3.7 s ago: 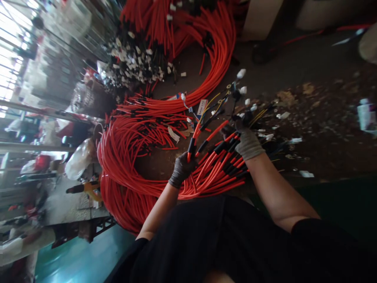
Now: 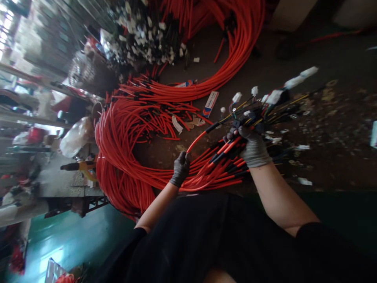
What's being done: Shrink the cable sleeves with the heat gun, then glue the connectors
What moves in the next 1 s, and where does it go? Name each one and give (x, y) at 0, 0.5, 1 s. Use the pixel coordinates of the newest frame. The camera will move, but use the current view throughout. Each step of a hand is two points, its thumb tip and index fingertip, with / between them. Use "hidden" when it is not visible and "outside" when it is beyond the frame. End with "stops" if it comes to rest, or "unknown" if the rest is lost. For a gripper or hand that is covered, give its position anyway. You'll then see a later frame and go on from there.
red cable with black sleeve and connectors: (197, 139) (189, 143) (222, 155)
left hand: (189, 153)/(190, 159) (179, 161)/(182, 163) (210, 177)/(206, 178)

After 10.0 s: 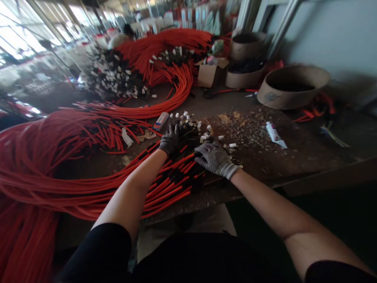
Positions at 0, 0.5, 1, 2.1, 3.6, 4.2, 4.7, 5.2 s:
white glue tube: (274, 134) (274, 134) hidden (207, 182) (206, 186) (198, 187) (192, 171) (227, 151)
bundle of red cables with white connectors: (171, 171) (178, 166) (174, 161) (155, 176) stops
left hand: (186, 140)/(176, 121) (184, 137)/(174, 124) (173, 178)/(172, 173) (200, 191)/(203, 175) (212, 203)/(212, 184) (208, 201)/(211, 189) (192, 171)/(198, 169) (217, 178)/(217, 162)
right hand: (195, 157)/(195, 149) (204, 144)/(201, 138) unknown

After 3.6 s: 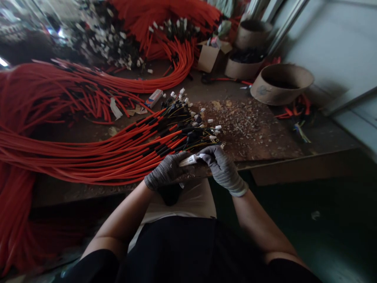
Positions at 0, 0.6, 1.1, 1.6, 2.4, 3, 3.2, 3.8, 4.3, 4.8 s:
white glue tube: (188, 160) (182, 159) (177, 146) (211, 132) (201, 169) (200, 168) (204, 169) (194, 156) (170, 166) (164, 148)
red cable with black sleeve and connectors: hidden hidden hidden hidden (183, 152) (182, 151) (182, 154) (174, 141) (141, 140) (120, 181)
left hand: (192, 172)/(194, 157) (188, 166)/(192, 159) (177, 136)/(184, 138) (199, 149)/(202, 137) (183, 158)/(180, 160) (181, 153)/(182, 152) (182, 158)/(184, 154) (179, 146)/(178, 141) (157, 116)/(160, 116) (119, 182)/(97, 145)
right hand: (205, 153)/(202, 154) (215, 137)/(212, 136) (185, 159)/(182, 160) (229, 137)/(222, 139) (216, 145)/(198, 149) (215, 141)/(195, 144) (222, 143)/(202, 143) (211, 129)/(194, 130) (178, 133)/(161, 143) (171, 134)/(169, 136)

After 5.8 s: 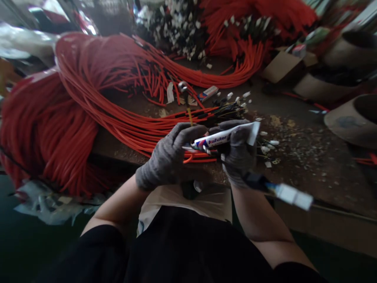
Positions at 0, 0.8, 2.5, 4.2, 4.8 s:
white glue tube: (224, 137) (221, 139) hidden (287, 190) (303, 182)
red cable with black sleeve and connectors: (190, 156) (187, 159) (222, 163) (215, 178) (215, 178)
red cable with black sleeve and connectors: hidden hidden hidden (250, 167) (261, 163)
left hand: (214, 173)/(206, 129) (198, 107)/(189, 121) (180, 164)/(181, 162) unknown
right hand: (239, 128)/(224, 128) (227, 129)/(216, 128) unknown

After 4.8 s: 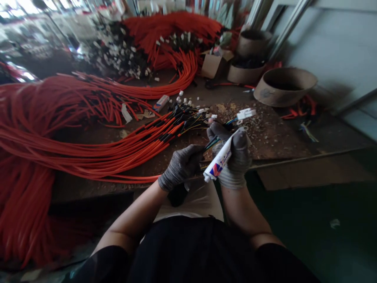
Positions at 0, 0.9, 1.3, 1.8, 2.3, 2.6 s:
white glue tube: (223, 156) (218, 150) (200, 154) (197, 151) (197, 151) (200, 151)
red cable with black sleeve and connectors: (200, 151) (173, 169) (173, 170) (165, 167) (169, 166) (168, 171)
left hand: (203, 155)/(205, 150) (168, 146)/(177, 143) (151, 168)/(175, 152) (167, 156)/(166, 143) (161, 135)/(165, 136) (171, 162)/(177, 152)
right hand: (241, 131)/(214, 129) (226, 139)/(218, 142) (205, 143)/(198, 148) (203, 140)/(196, 144) (197, 143)/(192, 144) (205, 139)/(198, 143)

